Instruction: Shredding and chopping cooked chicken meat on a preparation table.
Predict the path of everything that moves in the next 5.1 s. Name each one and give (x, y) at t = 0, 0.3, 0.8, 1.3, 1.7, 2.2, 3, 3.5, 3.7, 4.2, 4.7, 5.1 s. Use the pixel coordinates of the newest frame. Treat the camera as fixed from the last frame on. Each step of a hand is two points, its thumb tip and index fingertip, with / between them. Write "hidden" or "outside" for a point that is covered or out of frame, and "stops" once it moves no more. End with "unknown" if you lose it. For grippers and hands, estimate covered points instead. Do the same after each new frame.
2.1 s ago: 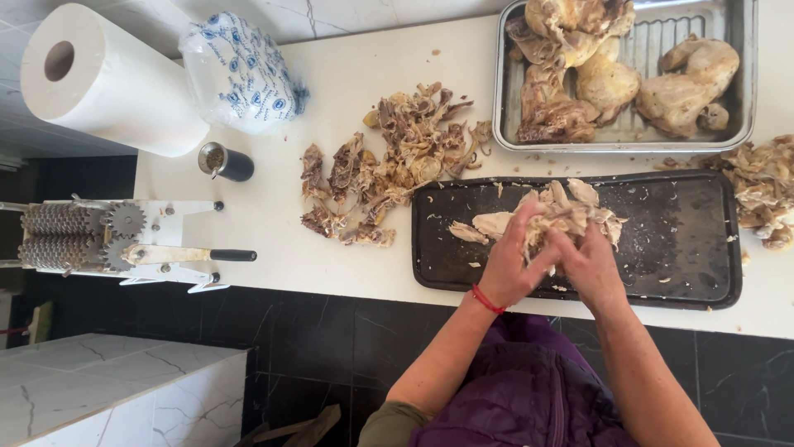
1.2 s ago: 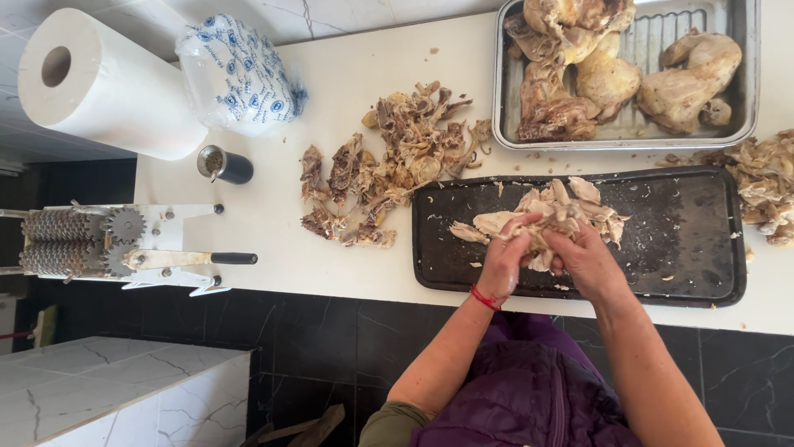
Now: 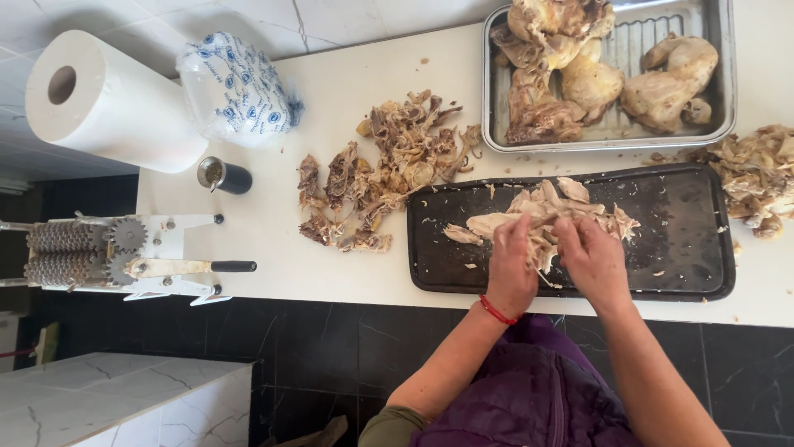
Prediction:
bone-in cooked chicken piece: (542, 238) (546, 236) (542, 236) (529, 230) (545, 232) (528, 231) (522, 237) (530, 242) (538, 238) (528, 243) (364, 180) hidden
left hand: (535, 245)/(527, 211) (540, 252)/(537, 219) (533, 239)/(533, 217) (526, 233)/(519, 207) (539, 251)/(538, 218) (517, 235)/(522, 213) (501, 229)/(522, 214) (517, 237)/(535, 222) (523, 243)/(532, 220) (528, 248)/(524, 213) (371, 182)/(352, 162) (464, 253)/(459, 242)
right hand: (559, 222)/(557, 232) (562, 215)/(553, 230) (559, 223)/(558, 222) (567, 224)/(556, 227) (558, 213)/(553, 224) (577, 229)/(567, 226) (557, 236)/(561, 251) (539, 242)/(545, 234) (549, 239)/(548, 244) (538, 244)/(535, 243) (597, 220)/(596, 209) (601, 212)/(605, 208)

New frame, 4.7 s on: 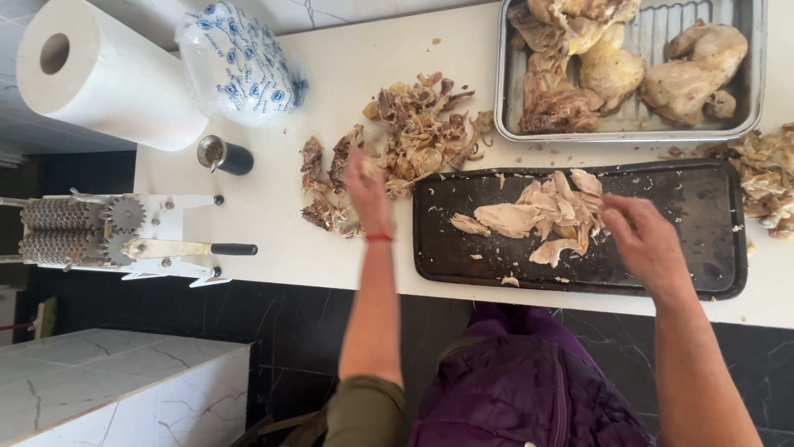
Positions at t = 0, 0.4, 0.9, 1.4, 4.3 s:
pile of shredded chicken meat: (548, 215) (548, 215) (544, 212) (555, 215) (665, 219)
left hand: (377, 168)/(357, 147) (469, 244)/(465, 232) (509, 246)/(518, 243) (496, 232)/(497, 220) (629, 197)/(631, 196)
right hand: (608, 214)/(607, 203) (612, 206)/(617, 202) (611, 212)/(615, 204) (616, 200)/(616, 192) outside

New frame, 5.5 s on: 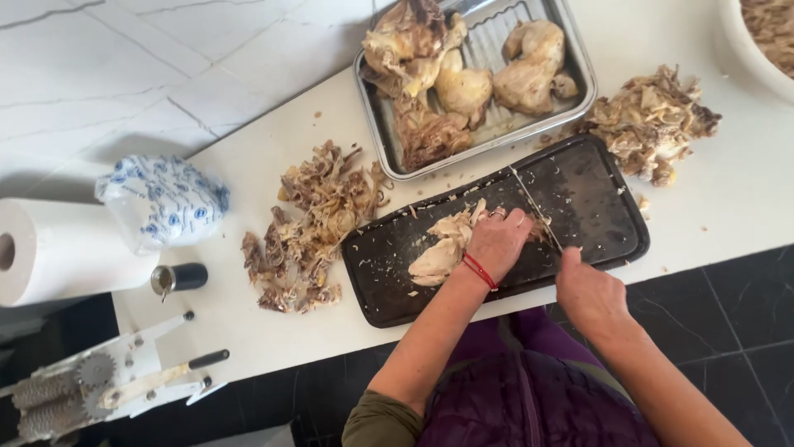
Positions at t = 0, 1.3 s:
large kitchen knife: (542, 220) (507, 232)
left hand: (523, 233)/(523, 228) (497, 240)/(496, 237)
right hand: (570, 269)/(575, 263) (526, 272)/(531, 269)

